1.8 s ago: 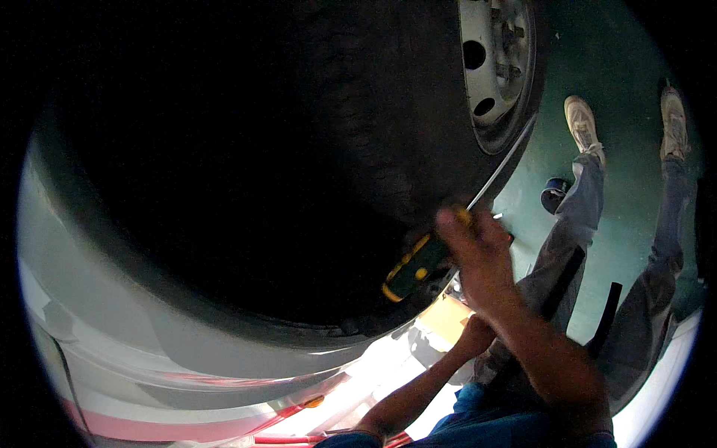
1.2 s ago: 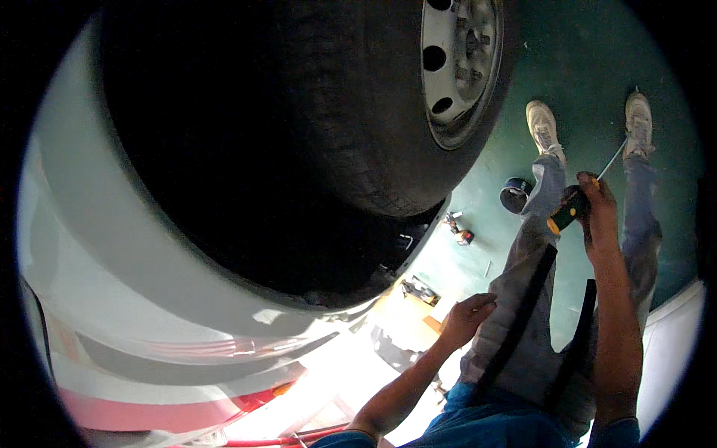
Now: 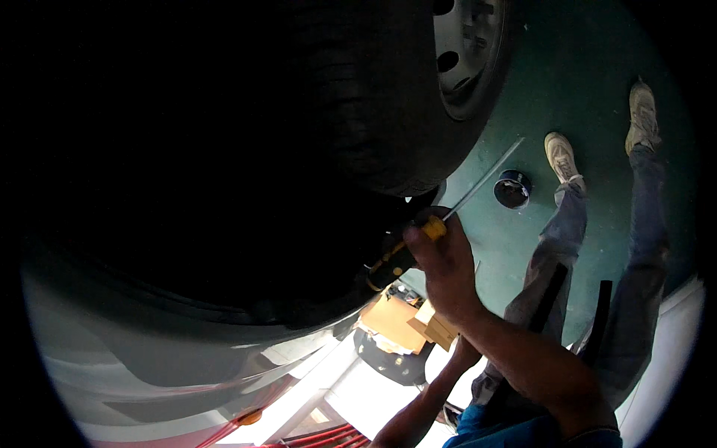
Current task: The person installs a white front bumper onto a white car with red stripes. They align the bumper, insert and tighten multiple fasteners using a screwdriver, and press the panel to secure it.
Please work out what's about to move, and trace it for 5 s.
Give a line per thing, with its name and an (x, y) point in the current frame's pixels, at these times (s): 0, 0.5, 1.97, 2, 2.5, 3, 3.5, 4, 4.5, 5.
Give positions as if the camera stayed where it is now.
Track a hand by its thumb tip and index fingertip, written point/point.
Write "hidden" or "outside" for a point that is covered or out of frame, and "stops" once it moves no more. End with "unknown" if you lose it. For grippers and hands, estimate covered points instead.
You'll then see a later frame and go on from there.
yellow and green screwdriver: (438, 225) (643, 207) (583, 245) (581, 246) (534, 201) (541, 209) (494, 283) (382, 312) (325, 278) (282, 246)
round metal parts tin: (512, 189) (512, 189) (512, 189) (512, 189) (519, 183) (521, 200) (475, 279) (375, 305) (321, 273) (281, 245)
lit cigarette: hidden hidden (440, 368) (442, 359) (475, 317) (489, 318) (458, 344) (340, 375) hidden hidden
left hand: (491, 331)/(489, 322) (494, 300)/(495, 291) (444, 384)/(438, 364) (445, 373)/(439, 351) (474, 324)/(474, 316) (487, 326)/(488, 317) (457, 352)/(459, 341) (345, 380)/(338, 375) (291, 360)/(287, 359) (270, 298)/(266, 295)
right hand: (423, 223)/(425, 208) (639, 201)/(635, 194) (578, 250)/(578, 249) (575, 247)/(575, 246) (533, 205)/(534, 191) (538, 213)/(539, 206) (497, 288)/(497, 286) (384, 314)/(383, 312) (325, 278)/(325, 277) (283, 248)/(283, 246)

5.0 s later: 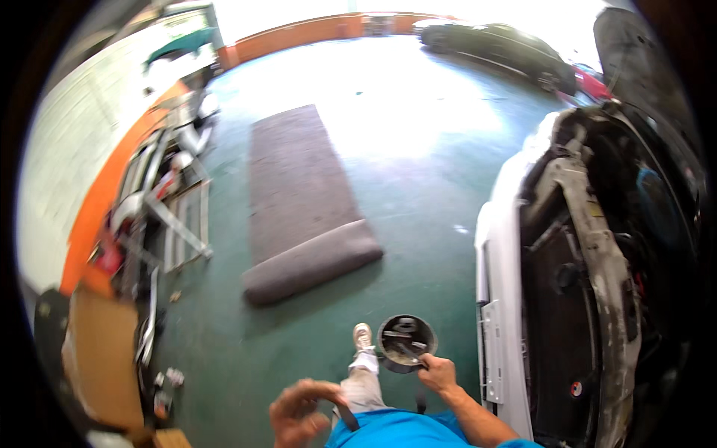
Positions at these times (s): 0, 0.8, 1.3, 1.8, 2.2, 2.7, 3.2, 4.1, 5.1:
yellow and green screwdriver: (423, 361) (453, 184) (467, 147) (493, 143) (512, 154) (513, 161) (501, 178) hidden hidden
round metal parts tin: (406, 343) (456, 141) (472, 116) (503, 119) (524, 139) (529, 157) (512, 179) (475, 201) (475, 201)
white front bumper: (501, 302) (501, 302) (501, 302) (501, 302) (501, 302) (501, 302) (501, 302) (553, 180) (546, 188)
left hand: (319, 413)/(319, 381) (332, 243)/(329, 242) (375, 173)/(374, 175) (422, 105)/(421, 108) (461, 107)/(459, 110) (523, 128)/(522, 131) (559, 162)/(559, 167) (561, 184)/(561, 190) (578, 175)/(584, 185)
right hand: (424, 365)/(423, 360) (451, 181)/(451, 180) (468, 147)/(468, 147) (493, 142)/(495, 143) (511, 154)/(512, 155) (513, 159)/(514, 163) (501, 176)/(500, 179) (452, 208)/(448, 207) (504, 187)/(501, 189)

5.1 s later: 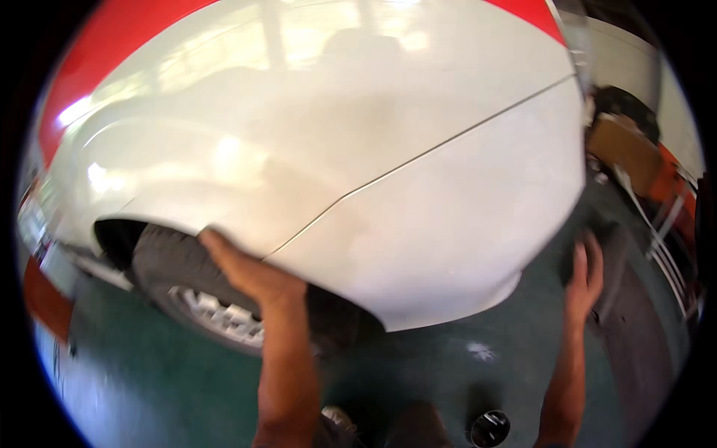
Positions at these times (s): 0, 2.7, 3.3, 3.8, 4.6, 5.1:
white front bumper: (459, 230) (502, 251) (483, 244) (533, 194) (447, 247) (402, 248)
left hand: (200, 240)/(222, 205) (173, 338)/(160, 305) (169, 324)/(164, 279) (289, 319)/(288, 273) (272, 283)/(270, 257) (241, 281)/(241, 249)
right hand: (582, 251)/(588, 237) (580, 42)/(582, 27) (553, 42)/(559, 23) (586, 39)/(586, 20) (575, 64)/(581, 34) (451, 182)/(488, 183)

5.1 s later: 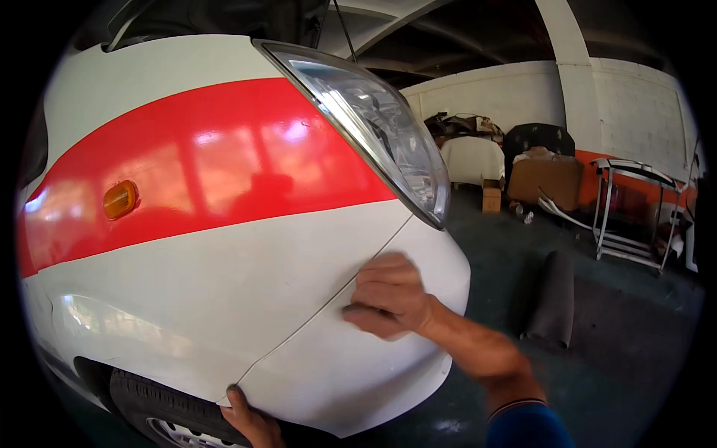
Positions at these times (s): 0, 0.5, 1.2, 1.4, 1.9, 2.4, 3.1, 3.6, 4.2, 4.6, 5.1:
white front bumper: (358, 353) (353, 354) (341, 344) (355, 331) (315, 379) (252, 405) (264, 413) (267, 416) stops
left hand: (228, 390)/(223, 367) (234, 392)/(228, 369) (235, 388)/(227, 372) (235, 389)/(227, 372) (244, 381)/(240, 363) (314, 422)/(310, 405) (347, 436)/(348, 419) (354, 438)/(352, 427) outside outside outside
right hand: (344, 314)/(370, 307) (376, 245)/(388, 240) (300, 419)/(318, 410) (293, 439)/(298, 423) outside/(367, 441) (361, 398)/(371, 399) (372, 384)/(374, 399) (372, 381)/(373, 394) outside outside outside

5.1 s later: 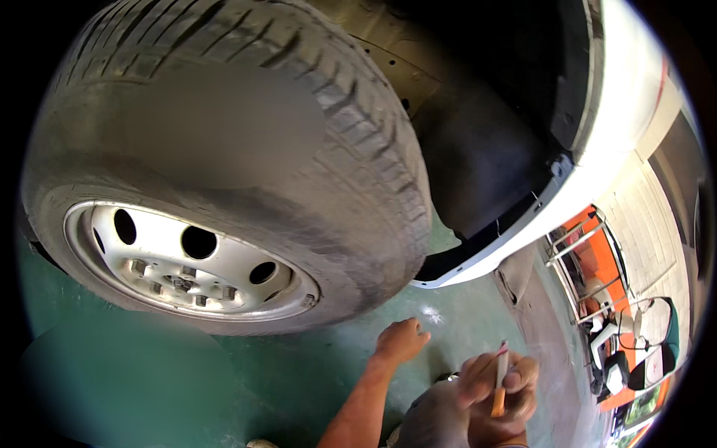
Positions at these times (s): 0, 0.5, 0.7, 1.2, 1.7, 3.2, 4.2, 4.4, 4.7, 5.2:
yellow and green screwdriver: hidden (446, 416) (446, 416) (446, 416) (446, 416) (446, 416) (446, 416) (446, 416) (444, 417) (478, 378)
lit cigarette: (501, 380) (466, 360) (419, 362) (370, 375) (491, 440) hidden hidden hidden hidden hidden
small dark screw: hidden hidden hidden hidden hidden hidden (395, 409) (383, 409) (386, 381) (404, 337)
white front bumper: (527, 230) (524, 245) (487, 210) (424, 187) stops
left hand: (427, 334)/(415, 326) (455, 278)/(452, 258) (438, 266)/(446, 258) (425, 244)/(427, 233) (399, 265)/(391, 246) (305, 393)/(301, 380) (390, 406)/(383, 408) (386, 404)/(382, 404) (387, 377)/(385, 376) (398, 335)/(405, 332)
right hand: (526, 399)/(500, 389) (468, 350)/(464, 350) (419, 356)/(416, 355) (372, 372)/(370, 371) outside (451, 391)/(449, 388) (402, 415)/(407, 412) (406, 413)/(413, 404) (419, 427)/(420, 419) (480, 409)/(476, 381)

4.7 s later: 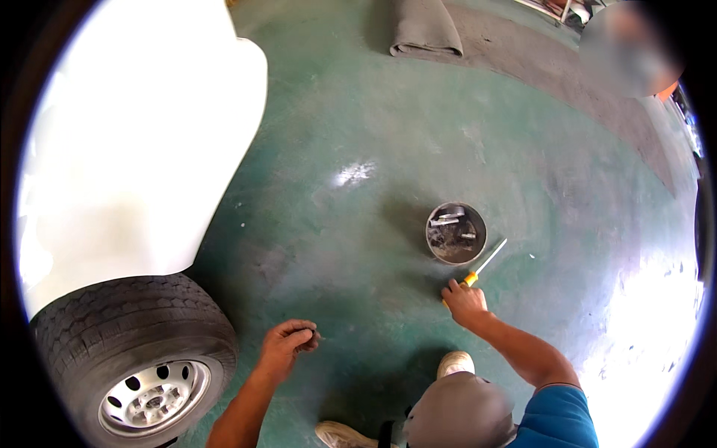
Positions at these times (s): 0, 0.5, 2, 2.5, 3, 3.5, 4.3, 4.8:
yellow and green screwdriver: (470, 279) (365, 288) (307, 358) (278, 351) (271, 374) (182, 371) (128, 358) (114, 345)
small dark screw: (315, 334) (214, 332) (186, 352) (145, 342) (155, 356) (67, 303) hidden hidden
left hand: (307, 333)/(311, 328) (207, 337)/(210, 327) (178, 356)/(184, 345) (144, 353)/(154, 338) (157, 370)/(164, 353) (205, 402)/(195, 371) (160, 410)/(144, 388) (148, 405)/(130, 383)
right hand: (454, 307)/(447, 297) (405, 341)/(376, 287) (335, 372)/(323, 346) (295, 372)/(282, 345) (278, 390)/(269, 369) (192, 395)/(173, 377) (61, 364)/(69, 346) unknown

